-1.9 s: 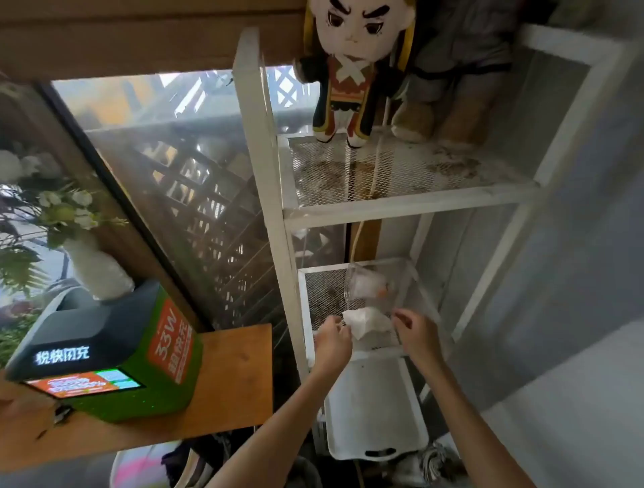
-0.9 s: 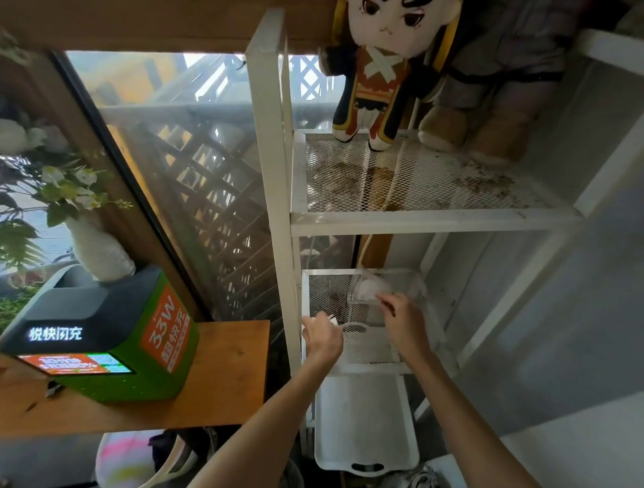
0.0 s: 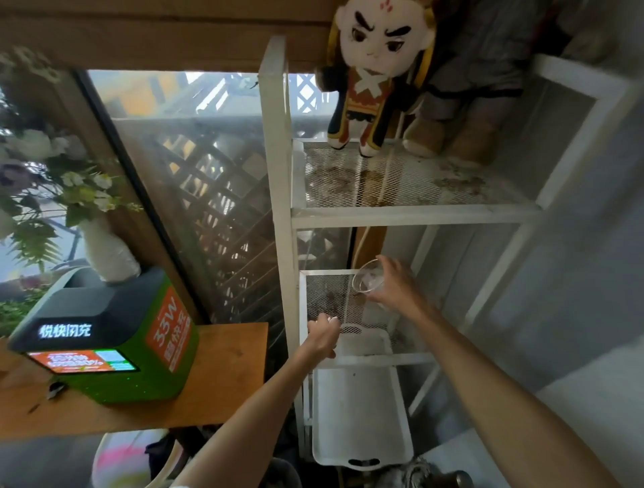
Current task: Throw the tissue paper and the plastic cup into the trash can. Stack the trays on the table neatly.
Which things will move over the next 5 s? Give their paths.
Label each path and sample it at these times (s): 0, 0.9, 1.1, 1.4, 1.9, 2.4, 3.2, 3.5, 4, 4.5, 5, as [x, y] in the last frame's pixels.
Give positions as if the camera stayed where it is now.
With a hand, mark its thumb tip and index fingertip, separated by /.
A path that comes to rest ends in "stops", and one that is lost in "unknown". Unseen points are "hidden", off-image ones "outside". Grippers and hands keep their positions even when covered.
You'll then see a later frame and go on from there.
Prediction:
crumpled white tissue: [331, 320] outside outside outside outside outside hidden hidden hidden hidden hidden
clear plastic cup: [370, 278] outside outside outside hidden hidden hidden hidden hidden hidden hidden
left hand: [337, 317]/[334, 318] outside/[204, 472] outside/[200, 480] outside outside outside outside unknown
right hand: [362, 297]/[377, 256] outside/[286, 472] outside outside outside/[285, 484] outside/[275, 483] outside unknown

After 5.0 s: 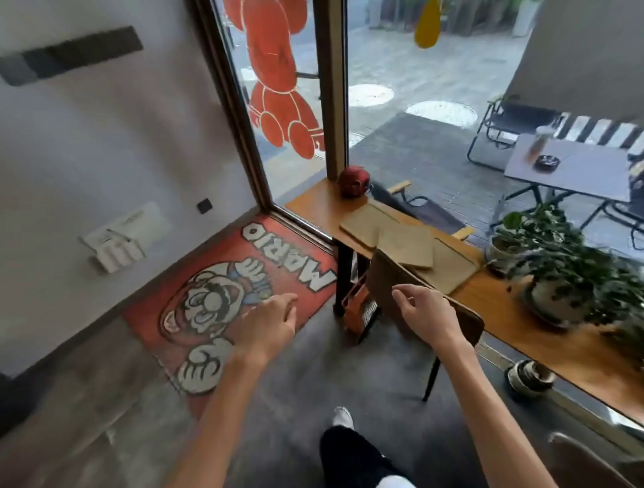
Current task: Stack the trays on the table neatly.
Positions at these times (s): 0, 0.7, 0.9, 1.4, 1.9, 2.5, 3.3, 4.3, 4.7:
square wooden tray: [406, 244] [406, 244] [406, 244] [406, 244] [404, 241] [410, 235] [360, 203] [322, 213] [321, 213]
left hand: [294, 308]/[298, 295] [334, 182]/[341, 181] [348, 180]/[355, 180] [354, 181]/[357, 187] [385, 219]/[381, 226] [388, 203]/[387, 221] [344, 188]/[348, 183] [304, 201]/[312, 196] [304, 199]/[312, 196]
right hand: [393, 292]/[390, 288] [399, 206]/[397, 214] [413, 205]/[412, 214] [404, 193]/[403, 203] [429, 232]/[432, 240] [450, 230]/[447, 247] [379, 208]/[383, 208] [342, 216]/[346, 217] [339, 216]/[345, 217]

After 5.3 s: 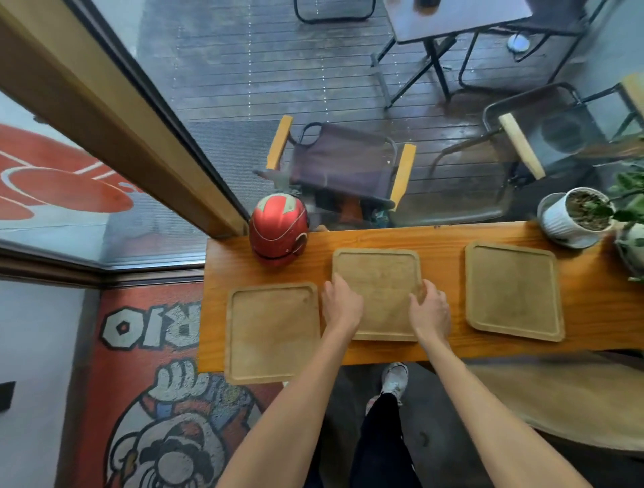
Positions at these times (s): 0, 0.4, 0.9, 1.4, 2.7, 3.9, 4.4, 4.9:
square wooden tray: [377, 294] [386, 297] [297, 325] [277, 334] [277, 334] [277, 334] hidden hidden
square wooden tray: [514, 291] [514, 291] [514, 291] [514, 291] [514, 291] [405, 310] [279, 334] [280, 333]
left hand: [346, 295]/[338, 277] [358, 300]/[340, 284] [256, 335]/[244, 320] [237, 352]/[228, 331] [298, 321]/[275, 293] [386, 320]/[354, 298] [241, 338]/[218, 324] [239, 335]/[220, 322]
right hand: [413, 294]/[426, 282] [433, 300]/[436, 285] [344, 326]/[348, 305] [318, 346]/[325, 315] [365, 333]/[379, 323] [457, 319]/[460, 294] [309, 345]/[326, 317] [303, 326]/[330, 313]

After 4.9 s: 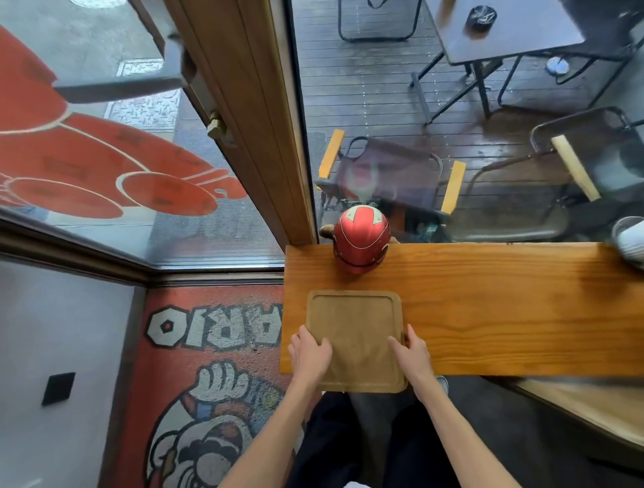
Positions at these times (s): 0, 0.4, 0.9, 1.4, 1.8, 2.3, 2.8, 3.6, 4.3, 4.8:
square wooden tray: hidden hidden hidden [513, 299] [524, 335] [558, 342] [551, 338] [567, 346] [531, 362] hidden
square wooden tray: hidden hidden hidden [496, 288] [506, 322] [534, 327] [530, 324] [542, 330] [510, 347] hidden
square wooden tray: [355, 340] [359, 341] [389, 360] [523, 280] [533, 316] [570, 325] [562, 321] [579, 329] [540, 340] [507, 332]
left hand: [325, 339]/[302, 326] [338, 334]/[307, 329] [363, 346]/[336, 341] [478, 326]/[467, 299] [485, 344]/[480, 318] [543, 318]/[501, 311] [514, 305]/[505, 319] [517, 308]/[511, 325] [486, 359]/[484, 332] [483, 321]/[455, 314]
right hand: [389, 335]/[409, 324] [388, 336]/[399, 329] [422, 357]/[420, 355] [560, 329]/[553, 305] [565, 349]/[563, 319] [606, 336]/[584, 312] [609, 306]/[575, 305] [582, 372]/[590, 312] [571, 368]/[573, 339] [534, 331]/[530, 323]

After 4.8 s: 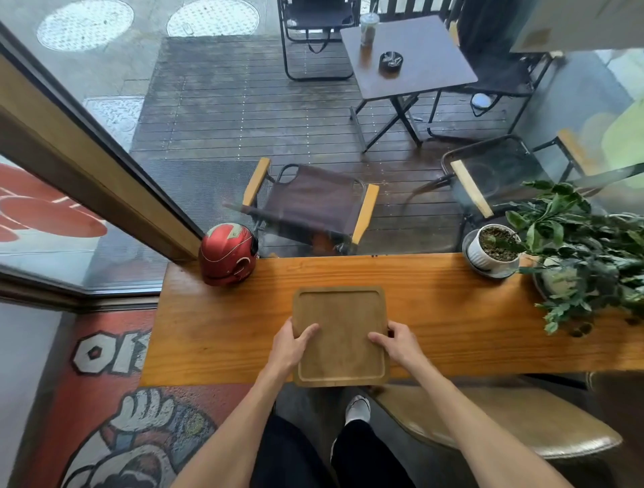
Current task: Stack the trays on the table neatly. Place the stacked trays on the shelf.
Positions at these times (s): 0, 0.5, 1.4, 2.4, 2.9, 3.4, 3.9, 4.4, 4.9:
square wooden tray: [340, 334] [338, 334] [337, 337] [328, 320] [494, 344] hidden hidden hidden hidden
left hand: [319, 325]/[305, 320] [313, 327]/[302, 328] [296, 330]/[285, 338] [292, 315]/[282, 324] [451, 295]/[419, 293] unknown
right hand: [368, 333]/[375, 327] [368, 331]/[374, 333] [376, 326]/[383, 337] [361, 307]/[370, 322] [583, 389]/[560, 390] unknown

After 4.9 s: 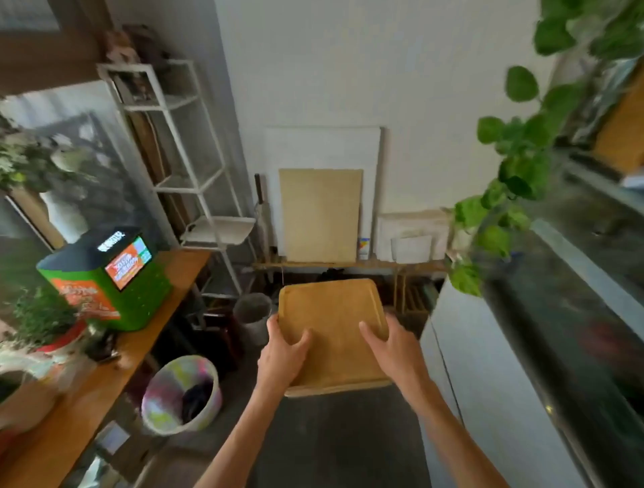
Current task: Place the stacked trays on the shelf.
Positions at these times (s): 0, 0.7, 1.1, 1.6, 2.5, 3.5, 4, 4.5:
square wooden tray: [334, 334] [263, 205] [255, 175] [226, 161] [188, 170] [190, 167] [189, 170] [190, 165]
left hand: [309, 325]/[276, 311] [249, 203]/[225, 206] [245, 171]/[226, 175] [217, 154]/[200, 164] [181, 169]/[168, 176] [199, 172]/[186, 177] unknown
right hand: [360, 321]/[372, 320] [276, 193]/[282, 198] [264, 164]/[269, 173] [230, 152]/[233, 159] [191, 161]/[193, 167] [209, 169]/[197, 161] stops

